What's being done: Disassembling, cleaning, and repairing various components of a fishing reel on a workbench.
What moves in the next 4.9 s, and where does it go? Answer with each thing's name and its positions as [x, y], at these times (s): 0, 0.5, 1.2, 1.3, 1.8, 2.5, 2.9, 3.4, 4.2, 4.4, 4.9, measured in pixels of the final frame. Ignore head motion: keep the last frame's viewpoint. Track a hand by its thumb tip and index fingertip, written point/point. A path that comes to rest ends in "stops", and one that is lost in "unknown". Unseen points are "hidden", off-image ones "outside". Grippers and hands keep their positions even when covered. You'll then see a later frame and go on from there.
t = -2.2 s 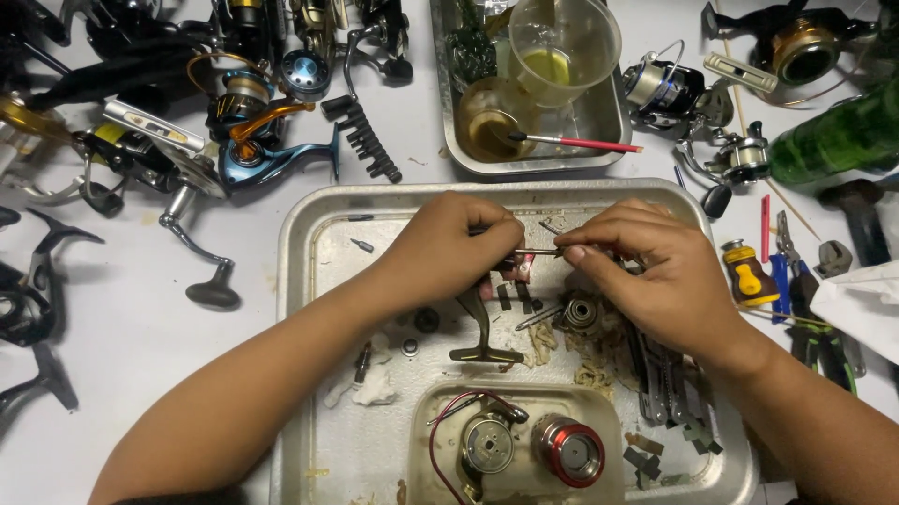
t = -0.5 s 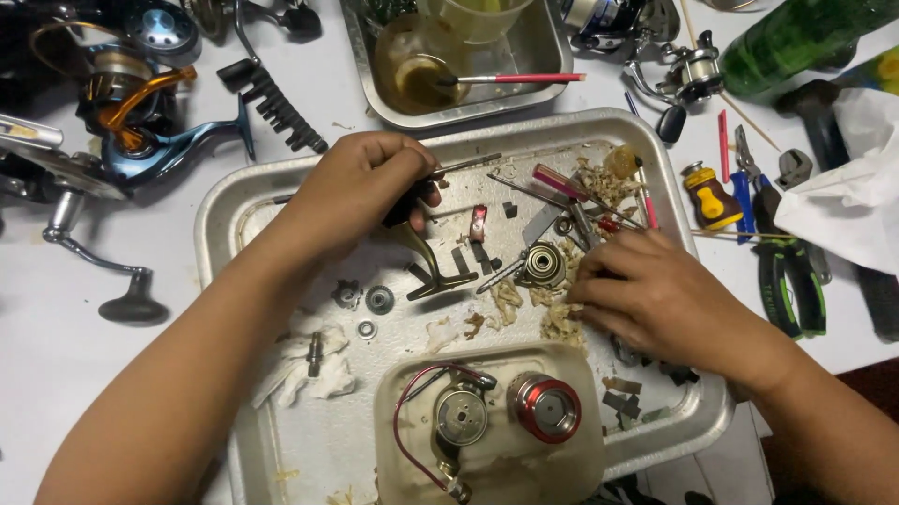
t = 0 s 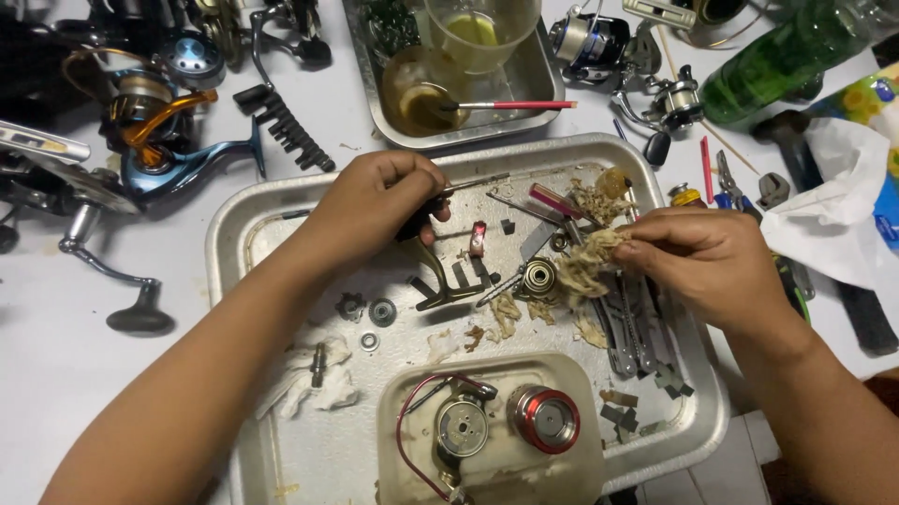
black reel body with gold foot and shaft: [417, 219] [415, 225] [423, 231] [427, 229] [428, 229] [436, 238] [442, 247] [438, 239] [423, 227] [418, 222] [407, 211]
stained crumpled tissue wad: [587, 264] [518, 184] [442, 185] [439, 185] [450, 203] [492, 238] [511, 271] [542, 253] [584, 228] [612, 246] [587, 236]
left hand: [437, 176]/[448, 196] [437, 177]/[446, 202] [449, 187]/[454, 211] [449, 185]/[459, 210] [443, 190]/[442, 194] [472, 252]/[465, 222] [474, 267]/[471, 223] [477, 238]/[470, 210] [437, 179]/[458, 199] [425, 172]/[453, 194] [418, 161]/[443, 182]
right hand: [620, 251]/[618, 241] [551, 179]/[547, 171] [488, 183]/[459, 166] [494, 191]/[459, 182] [455, 220]/[463, 195] [497, 237]/[491, 245] [532, 251]/[516, 244] [542, 244]/[540, 235] [616, 218]/[605, 217] [630, 207]/[637, 245] [625, 233]/[607, 215]

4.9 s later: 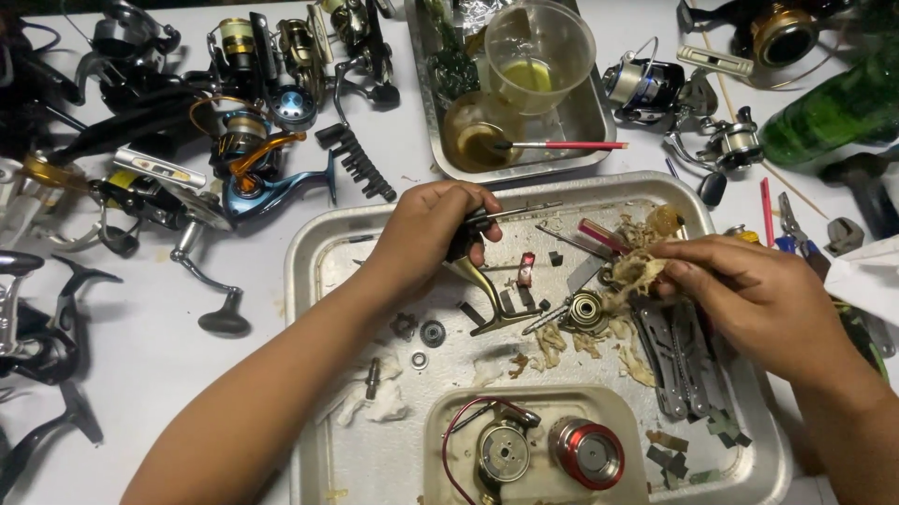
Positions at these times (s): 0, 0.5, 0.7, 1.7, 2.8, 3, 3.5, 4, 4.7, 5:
black reel body with gold foot and shaft: [462, 240] [460, 239] [461, 236] [458, 236] [458, 237] [461, 234] [464, 239] [474, 250] [448, 214] [423, 193]
stained crumpled tissue wad: [636, 272] [656, 283] [661, 255] [684, 306] [640, 309] [653, 323] [617, 349] stops
left hand: [475, 195]/[498, 214] [472, 197]/[496, 213] [473, 194]/[495, 212] [468, 195]/[489, 209] [469, 193]/[490, 209] [469, 191]/[492, 208] [476, 192]/[496, 211] [489, 212]/[504, 207] [450, 173]/[468, 168] [414, 149]/[429, 145]
right hand: [676, 272]/[658, 252] [710, 253]/[712, 292] [699, 270]/[684, 250] [738, 288]/[708, 293] [662, 328]/[659, 306] [686, 338]/[675, 315] [645, 325]/[634, 292] [509, 238]/[497, 205] [615, 185]/[620, 214] [584, 245]/[570, 265]

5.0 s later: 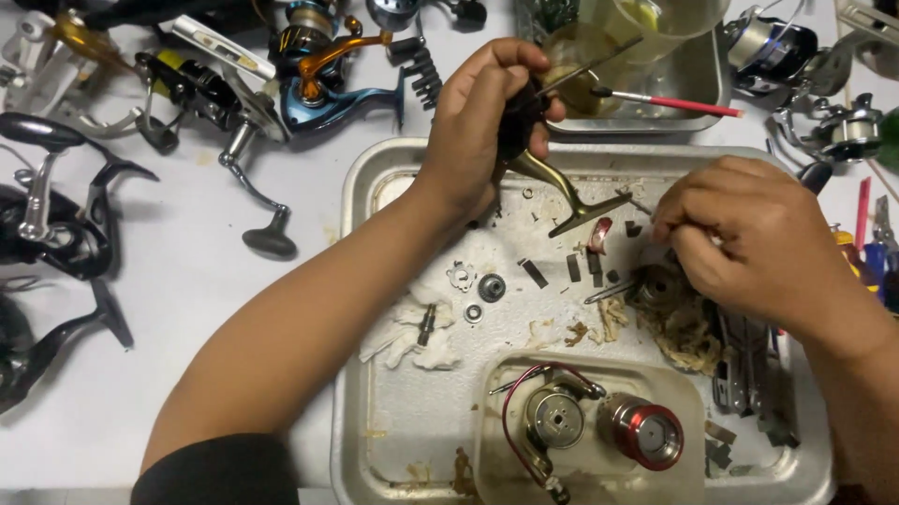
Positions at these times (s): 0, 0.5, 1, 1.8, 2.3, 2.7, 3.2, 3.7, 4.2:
black reel body with gold foot and shaft: [520, 129] [487, 91] [485, 88] [502, 112] [497, 102] [545, 133] [560, 151] [453, 172] [400, 174]
left hand: [521, 75]/[541, 72] [468, 28]/[489, 39] [471, 32]/[488, 33] [497, 50]/[516, 45] [492, 43]/[514, 38] [557, 78]/[572, 64] [540, 50]/[565, 5] unknown
right hand: [687, 217]/[662, 238] [551, 269]/[530, 248] [565, 227]/[548, 221] [695, 167]/[673, 160] [545, 288]/[558, 268] [588, 201]/[591, 166] [616, 192]/[617, 165] [521, 206]/[520, 188] [465, 185]/[467, 173]

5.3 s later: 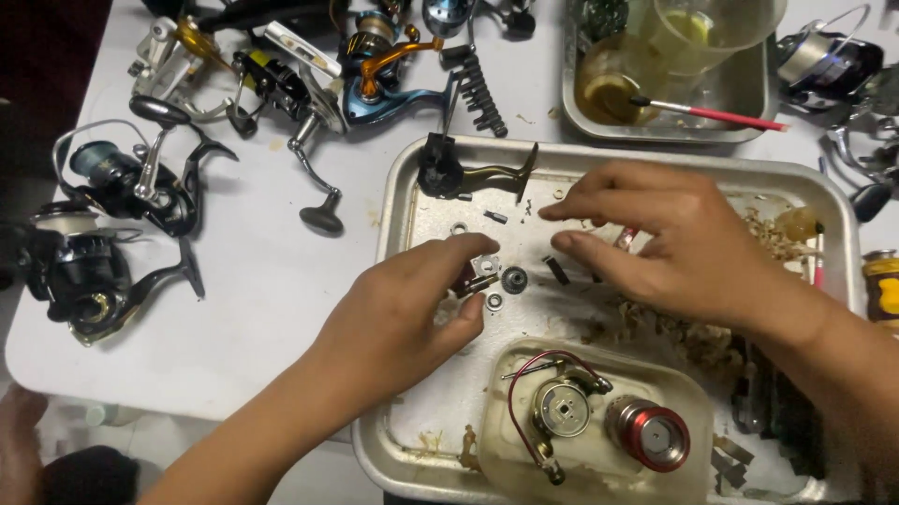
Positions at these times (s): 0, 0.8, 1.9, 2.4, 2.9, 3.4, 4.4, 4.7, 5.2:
brass pinion gear: [480, 283] [648, 194] [649, 201] [652, 188] [658, 178] [660, 176] [659, 196] stops
small metal bearing: hidden [672, 197] [666, 203] [678, 195] [698, 188] [679, 198] [677, 205] [682, 204] [686, 203]
left hand: [478, 300]/[492, 253] [635, 209]/[650, 169] [634, 214]/[639, 197] [633, 195]/[641, 176] [636, 179]/[643, 172] [636, 178]/[642, 171] [636, 193]/[642, 191] [640, 196]/[649, 184] [633, 205]/[646, 182]
right hand: [564, 238]/[552, 221] [664, 208]/[666, 192] [661, 212]/[669, 198] [682, 201]/[679, 193] [719, 186]/[684, 197] [669, 208]/[689, 193] [671, 207]/[684, 197] [676, 206]/[686, 198] [683, 202]/[691, 198]

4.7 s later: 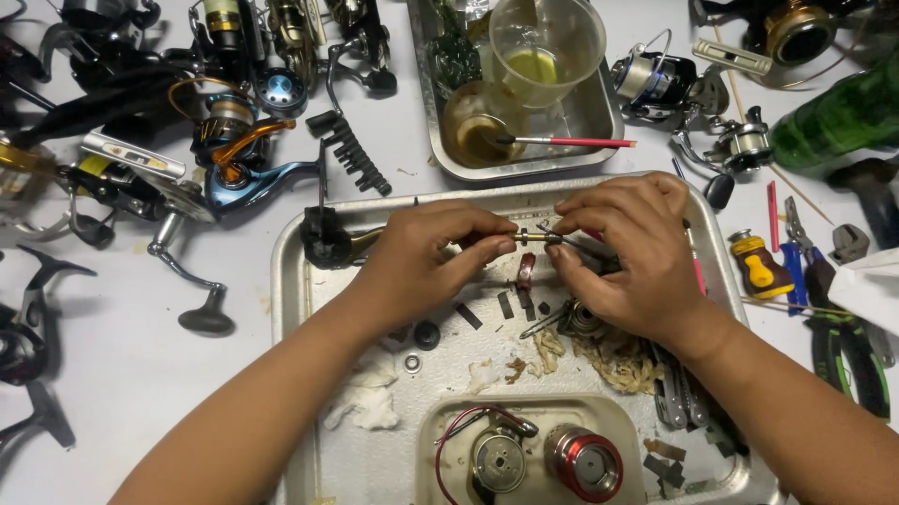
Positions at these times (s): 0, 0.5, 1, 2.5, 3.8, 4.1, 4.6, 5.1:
stained crumpled tissue wad: [621, 362] [621, 362] [621, 362] [621, 362] [621, 362] [621, 362] [620, 342] [597, 266]
brass pinion gear: [531, 237] [532, 239] [529, 236] hidden [357, 390] stops
small metal bearing: [555, 238] [557, 239] [564, 237] [549, 236] [542, 230] [522, 211] [539, 230] [556, 253]
left hand: [513, 240]/[519, 227] [510, 249]/[516, 226] [506, 239]/[512, 222] [387, 321]/[386, 284] [538, 243]/[535, 174] [521, 224]/[518, 170] [534, 248]/[537, 212] [547, 266]/[551, 220]
right hand: [550, 241]/[557, 232] [554, 237]/[559, 233] [558, 238]/[568, 229] [547, 240]/[560, 226] [549, 237]/[545, 207] [669, 208]/[673, 179] [660, 373]/[648, 353] [642, 274]/[637, 265]

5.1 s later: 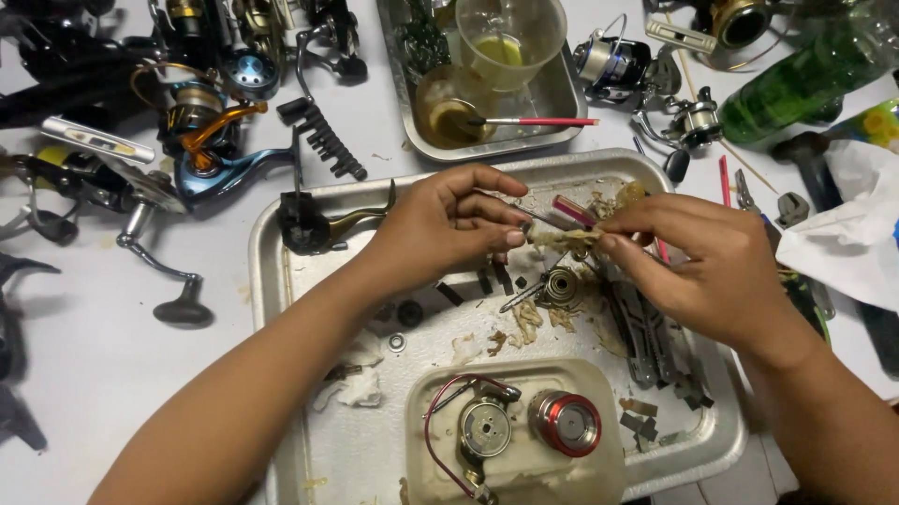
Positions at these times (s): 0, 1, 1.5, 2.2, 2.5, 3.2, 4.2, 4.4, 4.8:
stained crumpled tissue wad: [565, 240] [537, 264] [589, 318] [597, 327] stops
small metal bearing: [527, 229] [509, 201] [500, 187] [475, 164] [476, 168] [529, 245] hidden hidden [526, 238]
small dark sandpaper piece: [531, 236] [531, 236] [531, 236] [529, 239] [531, 239] [552, 210] stops
left hand: [519, 241]/[521, 199] [532, 264]/[535, 182] [495, 207]/[492, 139] [476, 180]/[462, 122] [477, 184]/[464, 122] [527, 257]/[550, 206] [525, 257]/[557, 213] [527, 255]/[553, 232] [526, 253]/[538, 220]
right hand: [606, 244]/[601, 236] [538, 263]/[539, 250] [617, 322]/[600, 304] [536, 246]/[533, 225] [535, 243]/[536, 229] [557, 202]/[555, 195] [558, 210]/[560, 186] stops

